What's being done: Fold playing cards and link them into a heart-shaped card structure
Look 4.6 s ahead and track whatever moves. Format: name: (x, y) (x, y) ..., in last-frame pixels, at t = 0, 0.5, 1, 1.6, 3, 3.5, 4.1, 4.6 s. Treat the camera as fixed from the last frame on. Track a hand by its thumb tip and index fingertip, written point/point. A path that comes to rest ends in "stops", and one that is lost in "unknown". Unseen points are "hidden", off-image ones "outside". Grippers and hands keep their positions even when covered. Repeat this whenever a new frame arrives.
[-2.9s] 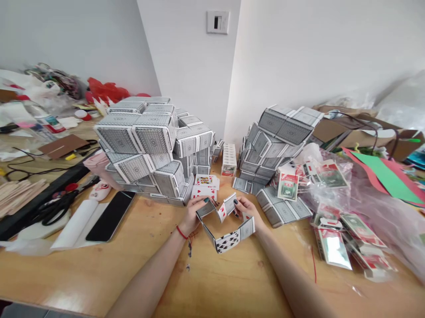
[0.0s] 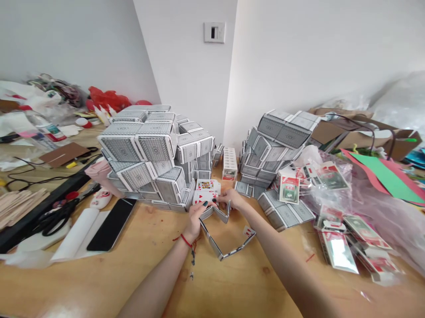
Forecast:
red-suited playing card: (206, 196) (230, 192) (242, 195) (238, 201) (237, 203) (238, 202) stops
left hand: (207, 205)/(216, 206) (205, 203)/(214, 206) (199, 202)/(209, 204) (200, 201)/(209, 204) (204, 205)/(210, 204) stops
right hand: (213, 200)/(221, 204) (237, 199)/(235, 199) (245, 199)/(242, 195) (244, 202)/(241, 200) (245, 195)/(242, 198) (249, 193)/(242, 201) stops

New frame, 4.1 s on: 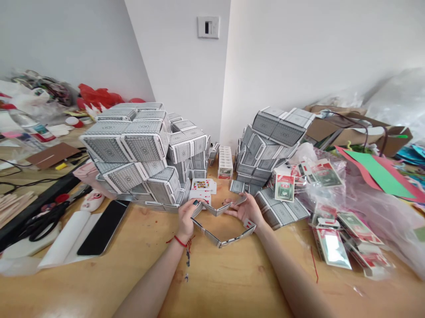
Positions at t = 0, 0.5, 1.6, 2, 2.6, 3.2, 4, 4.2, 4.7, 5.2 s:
heart-shaped chain of folded cards: (220, 227) (221, 227) (221, 227) (220, 228) (224, 232) (224, 230) (220, 229) (217, 232) (213, 231) (210, 234)
left hand: (198, 205)/(205, 204) (198, 206)/(204, 204) (198, 205)/(205, 204) (198, 206)/(204, 203) (205, 209)/(208, 204) (204, 207)/(207, 203) (218, 216)/(215, 220) (216, 217)/(211, 224) (214, 217)/(209, 224) (213, 219)/(207, 225)
right hand: (244, 193)/(238, 197) (246, 192)/(239, 200) (240, 196)/(242, 196) (238, 198)/(242, 195) (231, 204)/(237, 192) (233, 201)/(237, 192) (233, 199)/(234, 196) (235, 200)/(234, 199) (232, 204)/(231, 202) (231, 205)/(230, 204)

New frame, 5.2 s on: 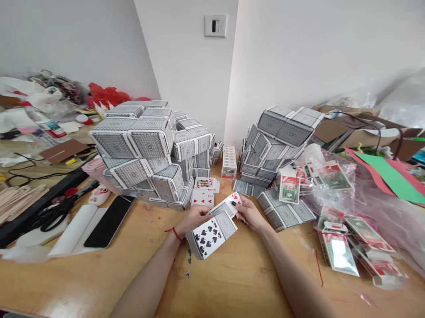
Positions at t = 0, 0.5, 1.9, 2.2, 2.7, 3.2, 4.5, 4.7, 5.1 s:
red-suited playing card: (233, 201) (233, 203) (235, 201) (235, 201) (234, 203) (233, 204) (226, 205) (227, 206) (225, 211)
right hand: (233, 205)/(233, 203) (232, 206)/(232, 205) (234, 205)/(235, 204) (234, 205)/(235, 207) (234, 206)/(235, 208) (232, 208)/(232, 210) (229, 207)/(220, 205) (228, 202)/(224, 203) (226, 206)/(220, 204)

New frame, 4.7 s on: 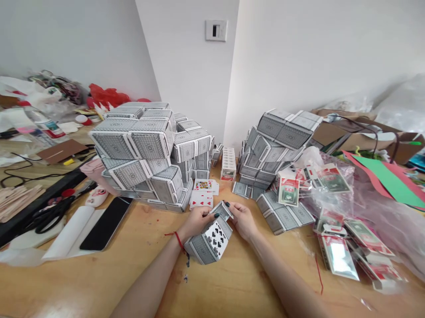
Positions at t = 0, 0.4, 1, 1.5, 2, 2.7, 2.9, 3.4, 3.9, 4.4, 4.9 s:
heart-shaped chain of folded cards: (211, 237) (210, 239) (215, 234) (220, 224) (220, 227) (218, 234) (218, 238) (219, 239) (220, 240) (220, 235) (220, 230)
red-suited playing card: (226, 208) (225, 213) (232, 207) (237, 203) (232, 206) (231, 212) (230, 213) (240, 218) (240, 223) (238, 215) (233, 208)
folded grey-backed card: (239, 189) (239, 189) (239, 189) (239, 189) (239, 189) (239, 189) (239, 189) (239, 189) (237, 192) (232, 199) (222, 197)
left hand: (219, 214)/(213, 222) (219, 216)/(211, 224) (212, 210)/(218, 213) (204, 209)/(210, 198) (197, 203)/(203, 198) (202, 211)/(212, 202) (204, 213)/(215, 204) (208, 215)/(216, 211) (208, 216)/(216, 214) (205, 212)/(211, 210) (199, 209)/(207, 206)
right hand: (228, 204)/(224, 205) (226, 209)/(219, 206) (231, 203)/(228, 199) (238, 200)/(236, 195) (235, 207)/(230, 198) (232, 209)/(228, 208) (231, 210)/(228, 210) (241, 202)/(236, 196) (237, 197)/(239, 196) (238, 200)/(234, 194) (239, 200)/(240, 188)

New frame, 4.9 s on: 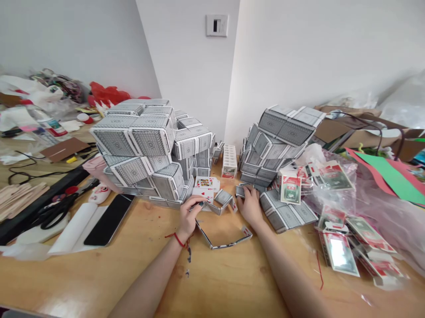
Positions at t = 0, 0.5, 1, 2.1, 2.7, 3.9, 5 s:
red-suited playing card: (234, 205) (231, 201) (231, 201) (230, 199) (230, 199) (229, 197) hidden
folded grey-backed card: (243, 191) (245, 195) (245, 201) (243, 205) (243, 205) (238, 204) (231, 203)
left hand: (200, 206)/(208, 203) (198, 201)/(203, 200) (200, 202)/(205, 194) (227, 194)/(230, 195) (226, 195)/(230, 194) (229, 198)/(235, 193) (220, 192)/(228, 193)
right hand: (240, 198)/(241, 186) (244, 196)/(246, 192) (244, 204)/(247, 195) (240, 206)/(239, 201) (240, 206)/(239, 201) (236, 206)/(235, 203) (252, 203)/(248, 210)

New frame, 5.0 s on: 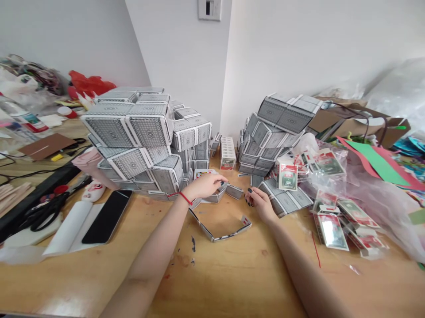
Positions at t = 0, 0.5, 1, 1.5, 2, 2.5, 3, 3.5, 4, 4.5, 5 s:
heart-shaped chain of folded cards: (220, 219) (219, 219) (217, 210) (217, 212) (228, 218) (226, 218) (228, 219) stops
folded grey-backed card: (234, 191) (235, 193) (228, 196) (229, 196) (233, 194) (229, 193) (229, 192) (231, 193) (226, 190) (229, 191) (230, 192)
left hand: (220, 183)/(228, 183) (230, 193)/(237, 184) (221, 189)/(230, 193) (222, 191)/(229, 191) (225, 193)/(233, 190) (221, 192)/(227, 189) stops
right hand: (252, 192)/(248, 198) (249, 231)/(241, 222) (244, 206)/(242, 193) (242, 204)/(235, 199) (246, 196)/(241, 190) (248, 195)/(246, 193) (248, 195)/(246, 193) (245, 196)/(242, 194) (251, 194)/(249, 191) (248, 196)/(245, 194) (248, 197)/(244, 196)

